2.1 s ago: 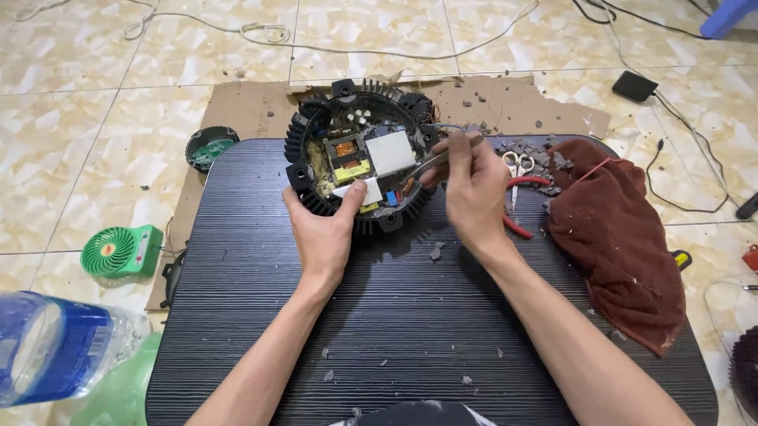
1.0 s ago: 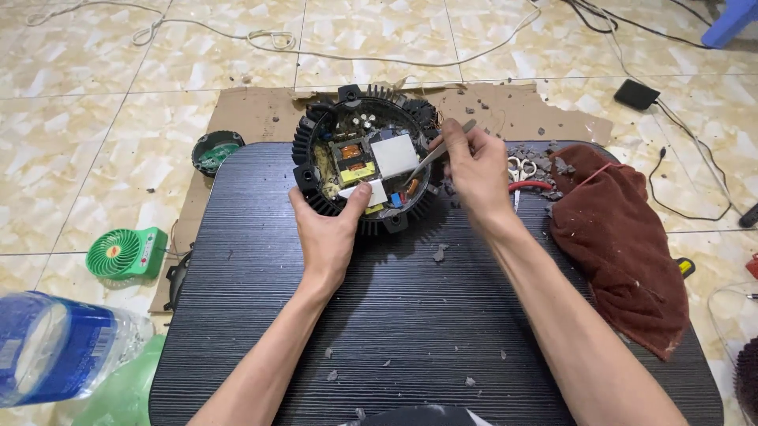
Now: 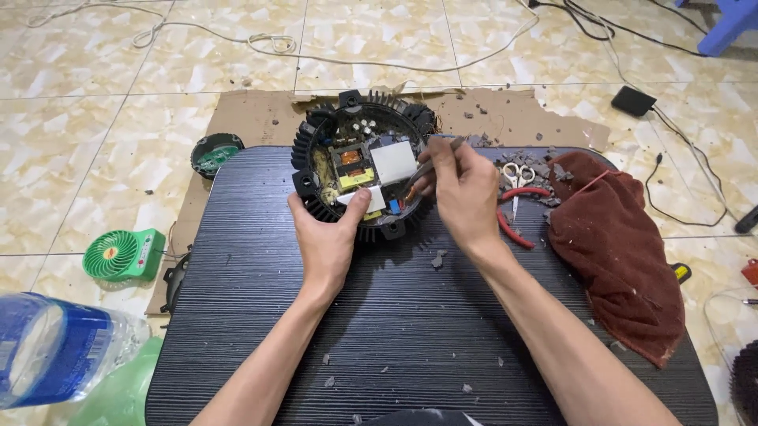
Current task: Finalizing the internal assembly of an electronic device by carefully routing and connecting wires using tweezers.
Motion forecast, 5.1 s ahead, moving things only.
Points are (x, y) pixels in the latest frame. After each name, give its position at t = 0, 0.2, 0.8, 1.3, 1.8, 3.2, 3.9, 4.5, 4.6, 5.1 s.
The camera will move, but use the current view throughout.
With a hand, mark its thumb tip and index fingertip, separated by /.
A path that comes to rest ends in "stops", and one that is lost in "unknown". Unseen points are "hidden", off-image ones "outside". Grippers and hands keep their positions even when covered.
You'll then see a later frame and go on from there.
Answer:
metal tweezers: (431, 164) (435, 162) (438, 163) (432, 161) (440, 160) (443, 171) (444, 172) (518, 163) (520, 164) (443, 186)
left hand: (364, 202)/(313, 196) (365, 200)/(309, 195) (365, 202)/(315, 195) (364, 198)/(314, 193) (365, 201)/(317, 196) (364, 194)/(314, 190) (364, 201)/(313, 196) (363, 200)/(314, 196) (361, 199)/(313, 196) (349, 192)/(315, 196)
right hand: (437, 138)/(421, 166) (444, 134)/(429, 159) (450, 137)/(432, 164) (440, 133)/(428, 162) (450, 139)/(430, 157) (456, 152)/(454, 158) (460, 149)/(456, 160) (541, 146)/(534, 156) (539, 146)/(531, 156) (437, 178)/(430, 183)

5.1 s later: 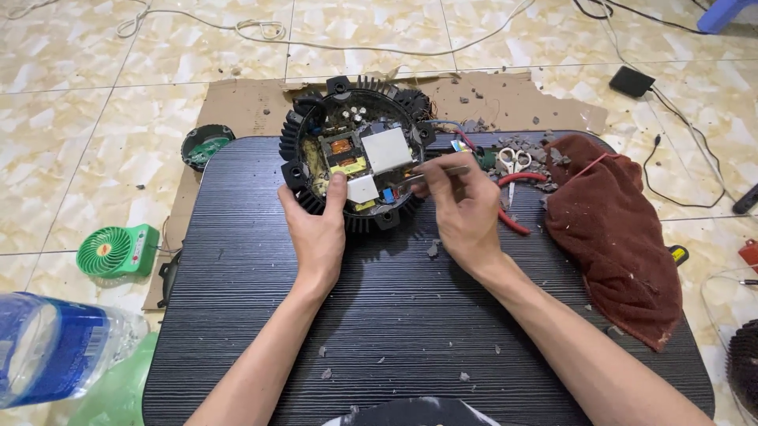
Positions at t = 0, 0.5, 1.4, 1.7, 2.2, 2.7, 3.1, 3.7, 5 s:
metal tweezers: (436, 174) (437, 172) (424, 193) (424, 192) (422, 187) (431, 188) (425, 187) (450, 177) (391, 233)
right hand: (429, 166)/(422, 172) (441, 162)/(434, 161) (395, 191)/(395, 183) (399, 188)/(397, 183) (408, 185)/(403, 178) (414, 188)/(414, 178) (404, 184)/(401, 176) (433, 172)/(437, 165) (393, 218)/(368, 210)

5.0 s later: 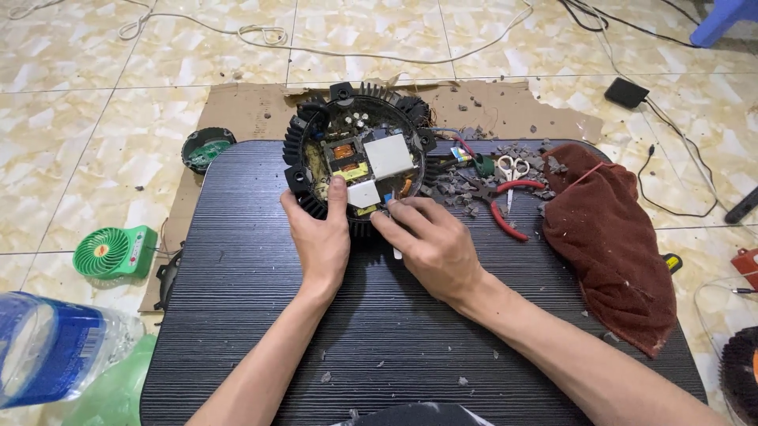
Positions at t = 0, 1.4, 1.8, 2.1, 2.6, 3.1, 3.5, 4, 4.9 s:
metal tweezers: (393, 237) (406, 221) (423, 231) (433, 188) (408, 203) (409, 217) (418, 208) (426, 196) (417, 205)
right hand: (395, 222)/(371, 214) (390, 207)/(382, 206) (398, 217)/(386, 207) (408, 190)/(414, 184) (394, 198)/(398, 203) (395, 206)/(393, 209) (405, 196)/(404, 205) (401, 193)/(410, 192) (396, 199)/(403, 204)

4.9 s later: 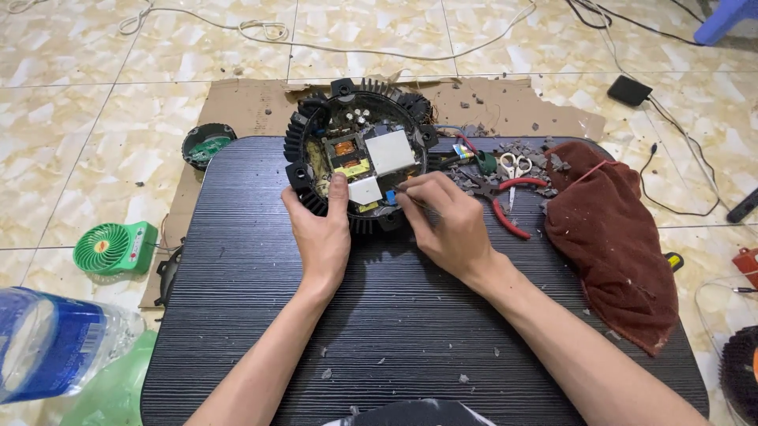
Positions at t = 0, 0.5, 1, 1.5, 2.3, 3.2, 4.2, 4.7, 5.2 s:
metal tweezers: (419, 201) (426, 172) (455, 184) (436, 183) (426, 192) (414, 168) (421, 166) (405, 155) (399, 149)
left hand: (339, 177)/(308, 185) (338, 179)/(309, 188) (338, 180)/(307, 187) (341, 181)/(311, 183) (324, 166)/(282, 178) stops
right hand: (398, 196)/(405, 200) (402, 169)/(409, 173) (423, 177)/(425, 181) (410, 181)/(417, 178) (402, 189)/(411, 185) (386, 163)/(397, 174) (421, 155)/(423, 151) (400, 142)/(397, 144) (395, 119)/(399, 138)

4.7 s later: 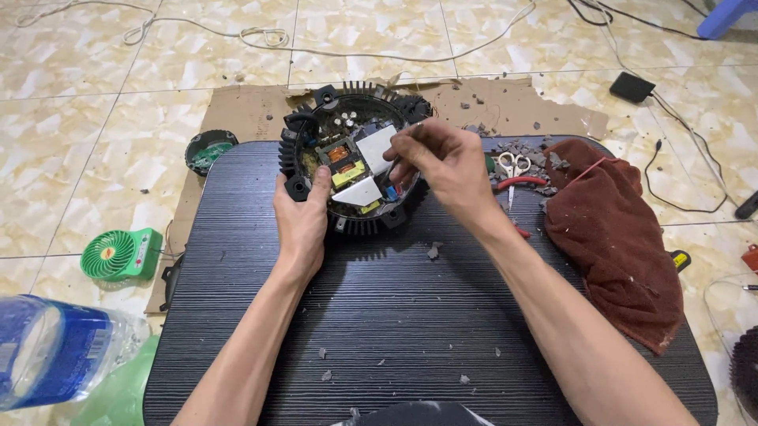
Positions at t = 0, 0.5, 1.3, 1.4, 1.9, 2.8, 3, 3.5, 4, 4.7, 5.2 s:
metal tweezers: (399, 155) (394, 149) (425, 163) (426, 165) (428, 168) (515, 150) (472, 162) (425, 188) (425, 189) (457, 168) (441, 174)
left hand: (325, 166)/(279, 180) (324, 170)/(280, 181) (322, 171)/(282, 181) (322, 170)/(281, 182) (322, 171)/(282, 181) (322, 169)/(279, 182) (322, 170)/(280, 182) (313, 178)/(288, 183) (310, 181)/(289, 185) (314, 175)/(278, 186) (314, 172)/(272, 188)
right hand: (394, 142)/(391, 145) (388, 120)/(393, 139) (437, 142)/(434, 149) (424, 154)/(428, 150) (412, 173)/(416, 161) (521, 138)/(530, 137) (470, 151)/(473, 147) (416, 188)/(420, 177) (415, 190)/(416, 179) (448, 162)/(452, 157) (431, 172)/(432, 163)

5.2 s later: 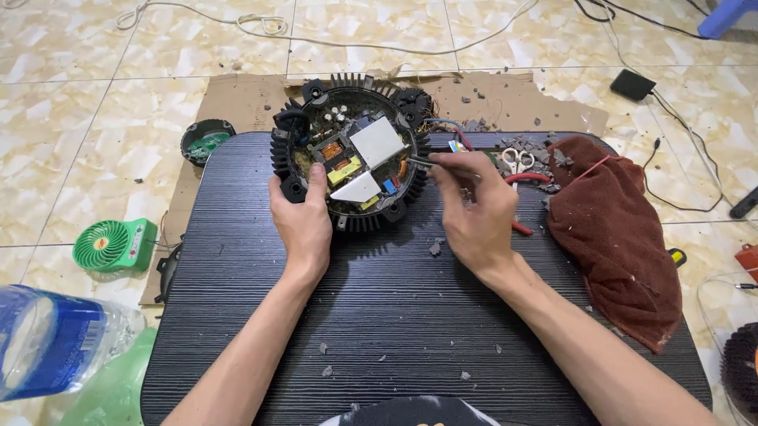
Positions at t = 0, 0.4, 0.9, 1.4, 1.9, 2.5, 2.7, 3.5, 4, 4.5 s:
metal tweezers: (448, 169) (445, 167) (445, 178) (429, 185) (479, 189) (473, 226) (465, 198) (469, 227) (457, 214) (483, 179)
left hand: (317, 164)/(273, 180) (317, 165)/(273, 180) (317, 167)/(278, 177) (317, 169)/(283, 178) (315, 164)/(275, 179) (310, 163)/(264, 181) (308, 163)/(262, 181) (302, 174)/(281, 178) (301, 176)/(280, 178) (315, 175)/(289, 172)
right hand: (438, 167)/(439, 157) (439, 163)/(435, 157) (435, 176)/(440, 166) (422, 185)/(423, 175) (521, 148)/(492, 167) (454, 170)/(451, 210) (468, 140)/(457, 177) (472, 146)/(448, 173) (484, 140)/(463, 166) (529, 126)/(482, 142)

